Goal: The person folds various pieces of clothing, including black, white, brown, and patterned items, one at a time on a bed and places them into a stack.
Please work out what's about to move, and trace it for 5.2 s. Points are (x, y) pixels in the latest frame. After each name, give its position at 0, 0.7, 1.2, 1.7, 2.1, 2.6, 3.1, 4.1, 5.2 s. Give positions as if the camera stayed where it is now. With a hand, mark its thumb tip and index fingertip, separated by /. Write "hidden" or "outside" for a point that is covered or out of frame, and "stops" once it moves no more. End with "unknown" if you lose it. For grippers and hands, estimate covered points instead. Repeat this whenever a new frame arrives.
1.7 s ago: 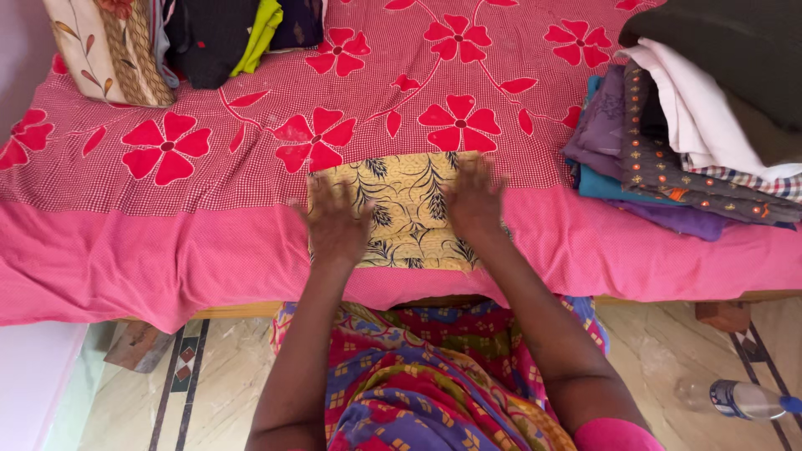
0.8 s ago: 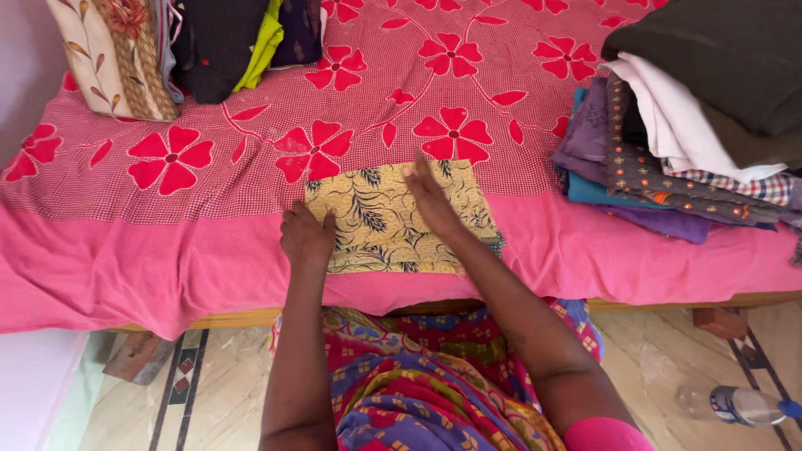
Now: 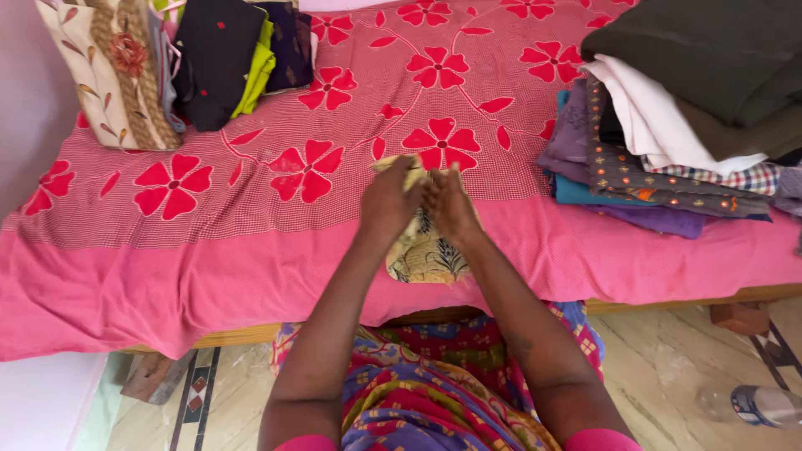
yellow cloth with black leaf print: (424, 232) (444, 218) (444, 224) (434, 220) (439, 225) (434, 224) (429, 228) (434, 203) (718, 10)
left hand: (422, 185)/(411, 163) (469, 278)/(459, 240) (459, 286)/(450, 246) (395, 220)/(381, 203) (409, 188)/(401, 177) (392, 184)/(380, 172) (420, 194)/(414, 172) (340, 175)/(360, 165) (349, 171)/(368, 167)
right hand: (458, 164)/(432, 170) (411, 229)/(403, 206) (438, 179)/(439, 156) (411, 245)/(412, 212) (461, 186)/(487, 172) (449, 171)/(457, 160) (416, 213)/(439, 184) (417, 234)/(425, 227) outside

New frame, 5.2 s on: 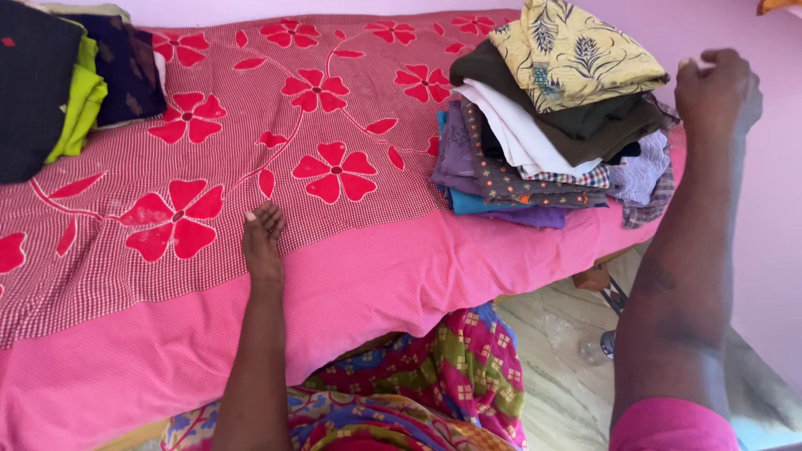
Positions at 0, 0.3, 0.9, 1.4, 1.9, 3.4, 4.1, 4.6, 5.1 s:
cream and brown floral cloth: outside outside outside outside outside (56, 254) (328, 203) (361, 274) (346, 259)
light grey garment with red trim: outside outside outside outside outside (81, 312) (44, 293) stops
left hand: (247, 214)/(269, 205) (252, 212)/(272, 204) (155, 188)/(148, 177) outside outside outside (200, 146)/(205, 112) (308, 321)/(310, 306) (326, 252)/(307, 226)
right hand: (682, 61)/(701, 53) (441, 123)/(443, 105) (279, 189)/(293, 168) (287, 188)/(297, 166) (286, 191)/(294, 170) (308, 209)/(315, 181) (371, 153)/(369, 110) (433, 250)/(416, 243) (326, 253)/(322, 220)

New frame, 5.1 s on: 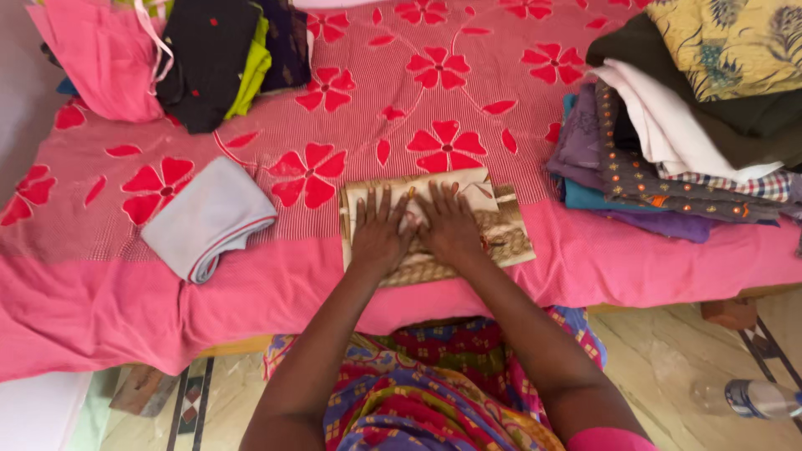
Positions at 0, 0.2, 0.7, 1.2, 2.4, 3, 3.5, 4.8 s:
cream and brown floral cloth: (432, 227) (431, 221) (425, 214) (440, 233) (405, 137) (393, 201) (395, 200) (390, 217)
left hand: (417, 220)/(403, 192) (402, 203)/(382, 175) (373, 187)/(349, 175) (464, 307)/(468, 277) (296, 139)/(270, 109) (347, 204)/(321, 183) (333, 210)/(294, 203) (262, 235)/(254, 216)
right hand: (417, 220)/(419, 189) (433, 194)/(440, 170) (473, 187)/(488, 166) (488, 277)/(488, 247) (523, 161)/(533, 113) (469, 201)/(481, 161) (493, 184)/(500, 178) (547, 191)/(550, 177)

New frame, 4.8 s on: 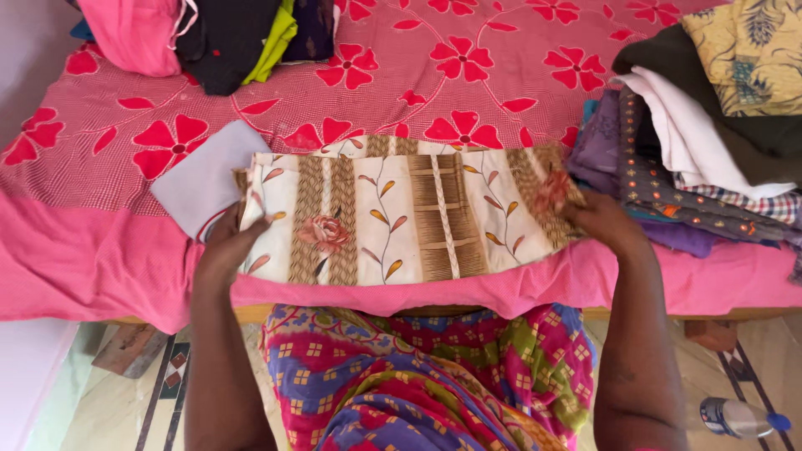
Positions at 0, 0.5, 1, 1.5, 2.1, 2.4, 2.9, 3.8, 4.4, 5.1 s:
cream and brown floral cloth: (403, 213) (405, 202) (416, 154) (497, 138) (470, 91) (420, 216) (417, 225) (412, 225) (425, 227) (428, 226)
left hand: (273, 215)/(265, 196) (378, 103)/(395, 114) (398, 74)/(402, 76) (386, 55)/(404, 64) (387, 59)/(401, 33) (328, 122)/(328, 106) (355, 189)/(328, 180) (349, 170)/(332, 160) (371, 193)/(348, 172) (394, 209)/(376, 179)
right hand: (558, 206)/(561, 194) (388, 138)/(397, 127) (397, 228)/(466, 156) (602, 127)/(607, 78) (515, 157)/(496, 135) (327, 317)/(301, 272) (423, 201)/(446, 166) (433, 190)/(460, 161) (470, 197)/(485, 167) (420, 208)/(426, 179)

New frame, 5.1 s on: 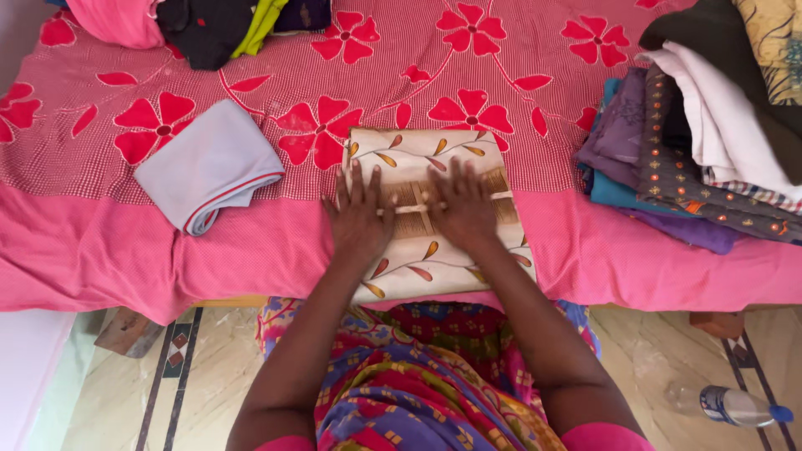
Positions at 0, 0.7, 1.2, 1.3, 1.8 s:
left hand: (395, 198)/(376, 165) (437, 198)/(418, 164) (407, 166)/(386, 135) (403, 167)/(380, 138) (395, 224)/(363, 183)
right hand: (424, 196)/(431, 164) (428, 200)/(430, 168) (428, 170)/(431, 144) (431, 171)/(438, 144) (467, 218)/(487, 184)

